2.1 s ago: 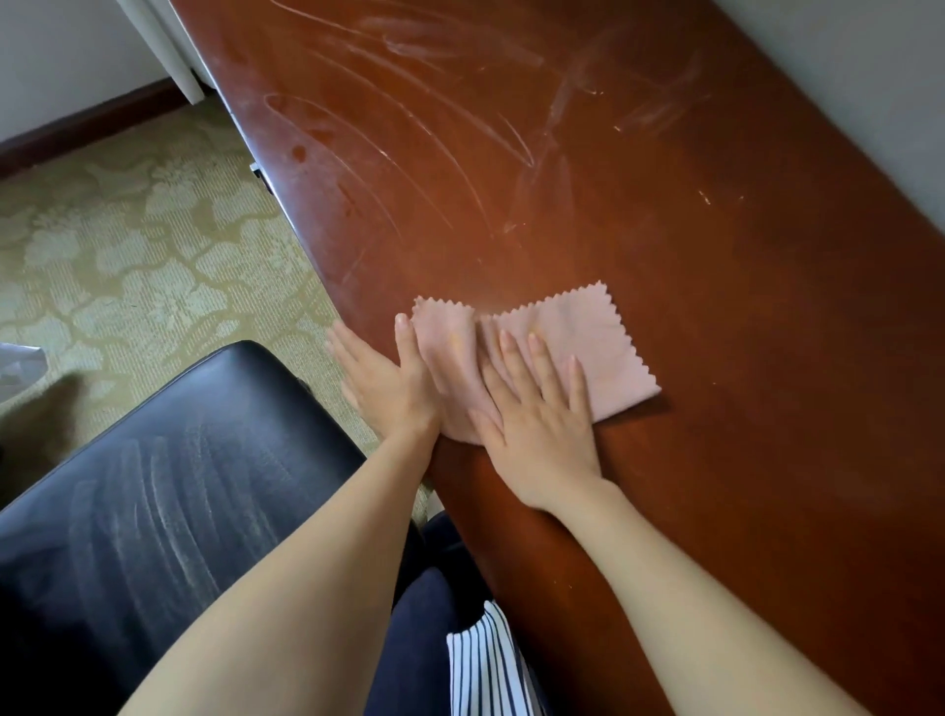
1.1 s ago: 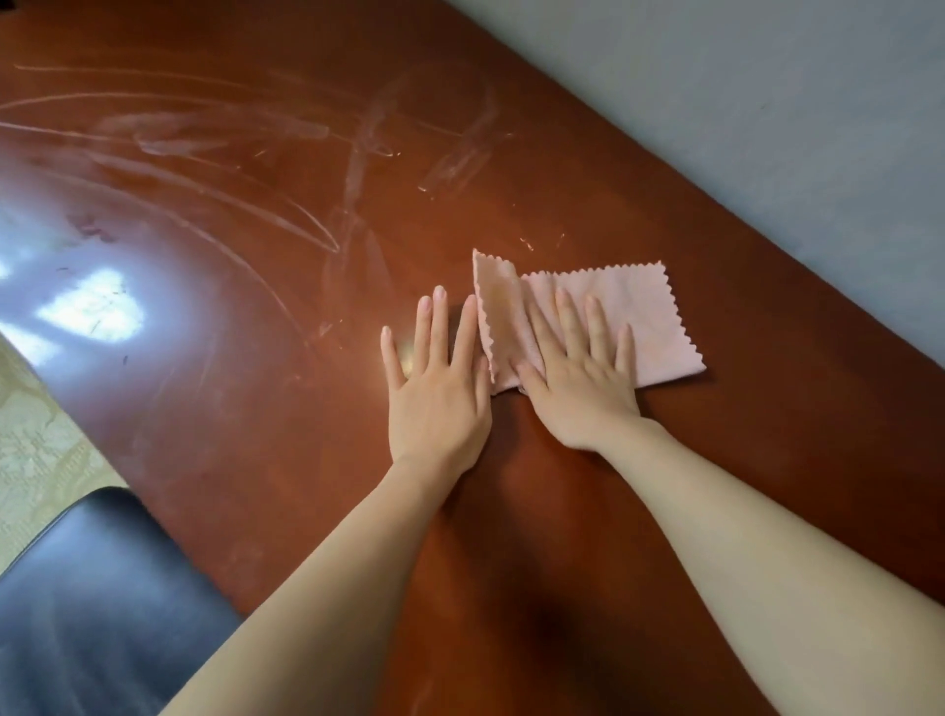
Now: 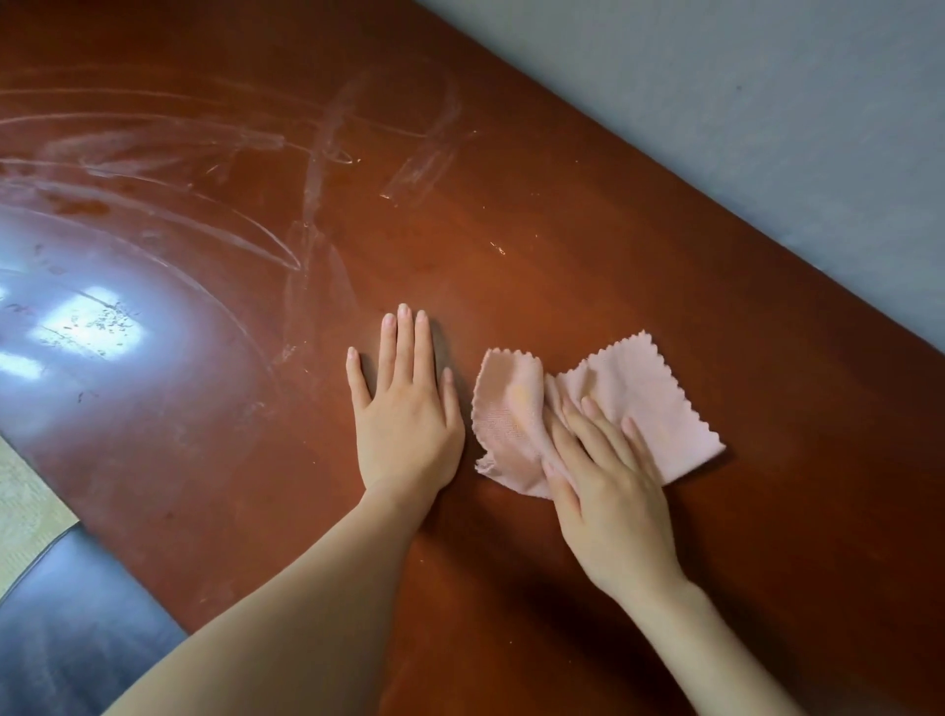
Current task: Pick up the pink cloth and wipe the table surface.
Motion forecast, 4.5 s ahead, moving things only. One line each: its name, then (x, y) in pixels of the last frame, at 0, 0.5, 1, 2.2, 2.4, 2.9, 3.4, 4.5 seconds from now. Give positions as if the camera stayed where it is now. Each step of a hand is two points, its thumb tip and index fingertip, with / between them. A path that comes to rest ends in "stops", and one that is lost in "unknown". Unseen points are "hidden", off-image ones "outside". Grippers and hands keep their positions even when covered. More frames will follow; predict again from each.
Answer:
pink cloth with zigzag edges: (591, 419) (490, 250) (556, 267) (555, 191) (563, 164) (526, 313) (474, 237) (341, 568)
left hand: (440, 365)/(413, 306) (444, 364)/(412, 307) (444, 363)/(413, 305) (446, 366)/(411, 309) (446, 364)/(412, 308) (445, 366)/(417, 310) (446, 363)/(414, 311) (42, 610)/(10, 592)
right hand: (558, 464)/(545, 410) (467, 277)/(458, 249) (539, 301)/(530, 278) (503, 214)/(519, 163) (519, 179)/(532, 132) (489, 371)/(481, 313) (435, 265)/(432, 205) (300, 649)/(287, 565)

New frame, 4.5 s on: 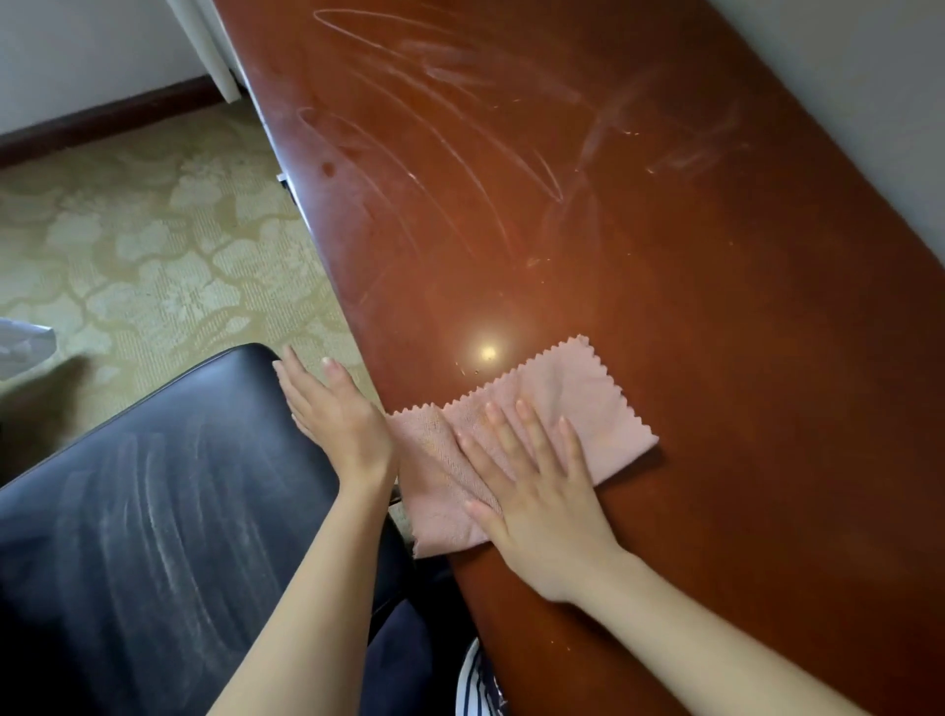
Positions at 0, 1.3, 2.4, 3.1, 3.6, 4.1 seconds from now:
pink cloth with zigzag edges: (512, 446) (550, 452) (467, 196) (546, 353) (560, 181) (515, 260)
left hand: (318, 366)/(283, 348) (335, 355)/(304, 332) (343, 234)/(302, 231) stops
right hand: (466, 490)/(465, 426) (493, 486)/(510, 422) (424, 231)/(432, 177) (502, 385)/(511, 327) (501, 210)/(526, 159) (465, 295)/(482, 228)

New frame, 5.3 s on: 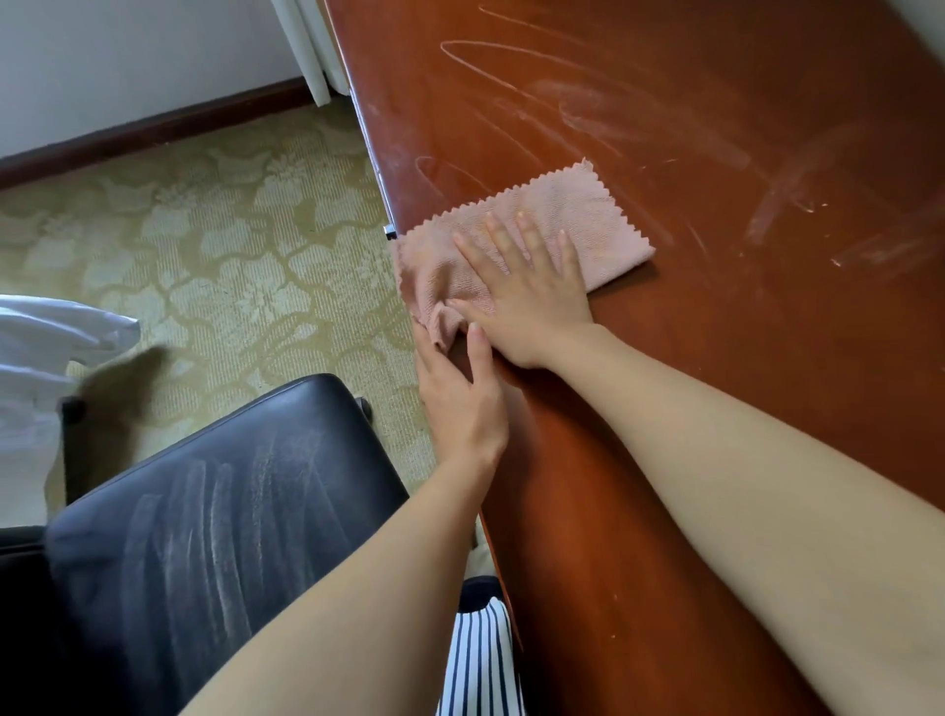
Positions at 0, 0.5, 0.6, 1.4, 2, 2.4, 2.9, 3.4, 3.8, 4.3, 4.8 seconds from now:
pink cloth with zigzag edges: (517, 248) (584, 430) (619, 507) (562, 301) (573, 341) (647, 591) outside outside (694, 625) (594, 311) (557, 235)
left hand: (472, 329)/(419, 311) (429, 423)/(405, 387) (429, 456)/(405, 414) (455, 357)/(409, 337) (456, 353)/(401, 334) (546, 570)/(467, 491) outside/(531, 681) outside/(548, 642) (532, 445)/(477, 387) (450, 240)/(387, 231) (449, 228)/(390, 225)
right hand: (451, 295)/(460, 227) (511, 501)/(534, 405) (535, 565)/(560, 470) (489, 342)/(517, 265) (519, 381)/(531, 306) (580, 649)/(596, 555) outside outside (620, 647)/(642, 555) (527, 346)/(542, 271) (500, 265)/(513, 205)

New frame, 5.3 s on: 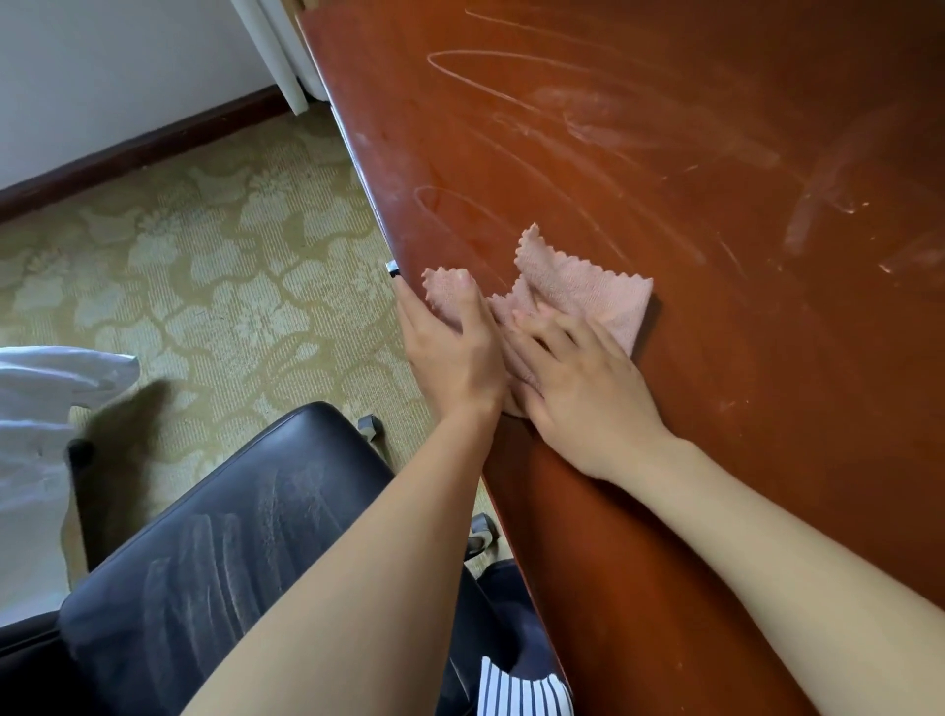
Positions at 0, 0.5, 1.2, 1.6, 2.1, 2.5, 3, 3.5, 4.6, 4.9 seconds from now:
pink cloth with zigzag edges: (537, 316) (442, 178) (593, 350) (598, 355) (764, 152) (601, 310) (510, 179) (577, 352) (596, 314) (668, 428)
left hand: (458, 273)/(403, 266) (462, 273)/(398, 270) (442, 280)/(401, 269) (443, 278)/(400, 268) (446, 278)/(400, 267) (452, 276)/(403, 265) (459, 273)/(402, 262) (454, 269)/(400, 264) (472, 269)/(393, 263) (481, 282)/(414, 257)
right hand: (511, 369)/(501, 318) (409, 219)/(403, 161) (575, 369)/(552, 330) (615, 374)/(630, 373) (750, 232)/(756, 232) (542, 388)/(552, 299) (454, 231)/(461, 169) (527, 403)/(515, 356) (548, 363)/(540, 309) (626, 479)/(607, 413)

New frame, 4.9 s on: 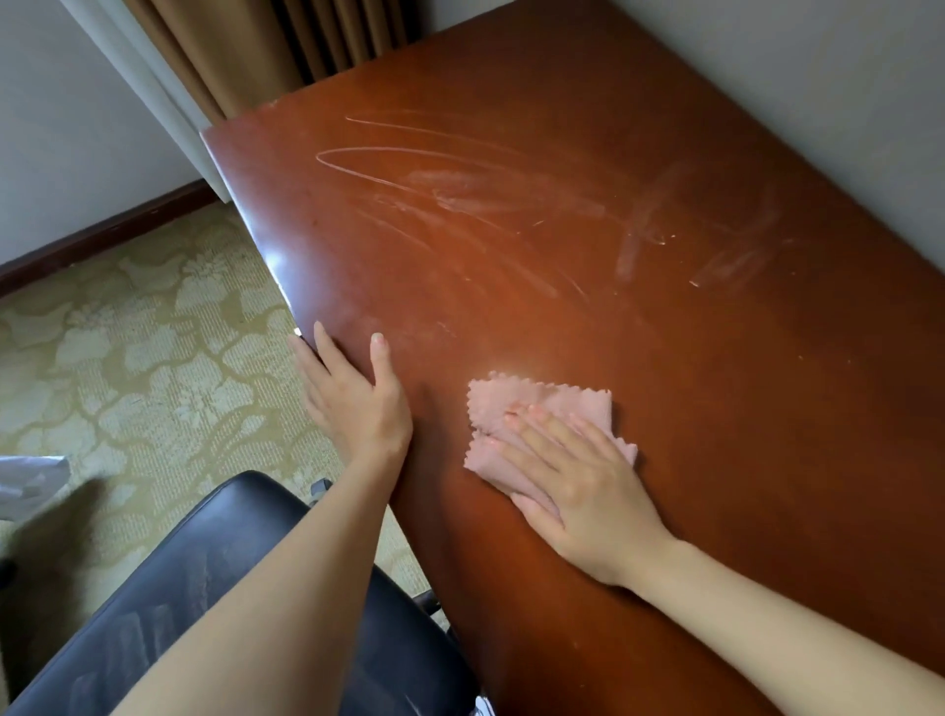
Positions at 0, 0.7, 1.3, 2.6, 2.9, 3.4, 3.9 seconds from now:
pink cloth with zigzag edges: (543, 438) (578, 261) (516, 378) (557, 409) (652, 310) (698, 401) (835, 303)
left hand: (370, 336)/(312, 323) (388, 325)/(332, 314) (382, 325)/(332, 313) (380, 327)/(323, 311) (416, 338)/(353, 308) (610, 319)/(580, 267) (631, 330)/(591, 271)
right hand: (514, 489)/(494, 434) (519, 277)/(531, 233) (482, 414)/(487, 357) (523, 470)/(506, 405) (616, 327)/(625, 280) (653, 434)/(644, 383) (771, 300)/(806, 261)

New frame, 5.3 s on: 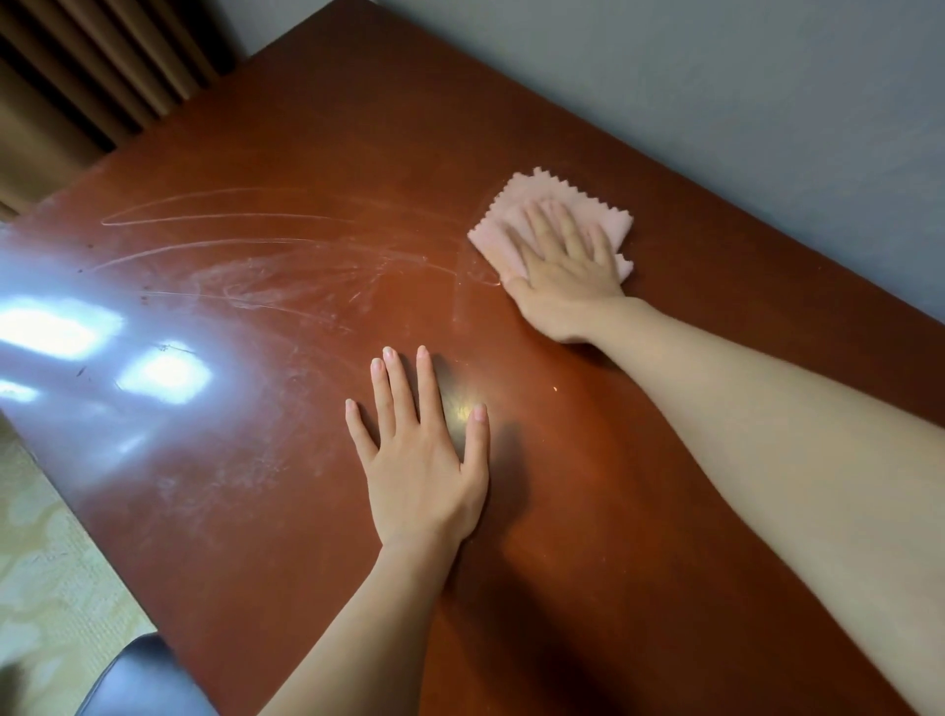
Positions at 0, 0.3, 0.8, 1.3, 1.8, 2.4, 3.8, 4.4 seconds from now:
pink cloth with zigzag edges: (551, 233) (523, 340) (691, 286) (489, 241) (544, 311) (573, 207) (571, 200) (563, 349)
right hand: (506, 271)/(502, 217) (492, 390)/(470, 329) (642, 301)/(660, 244) (449, 271)/(439, 217) (522, 348)/(505, 282) (520, 230)/(523, 181) (515, 224)/(520, 177) (534, 385)/(530, 330)

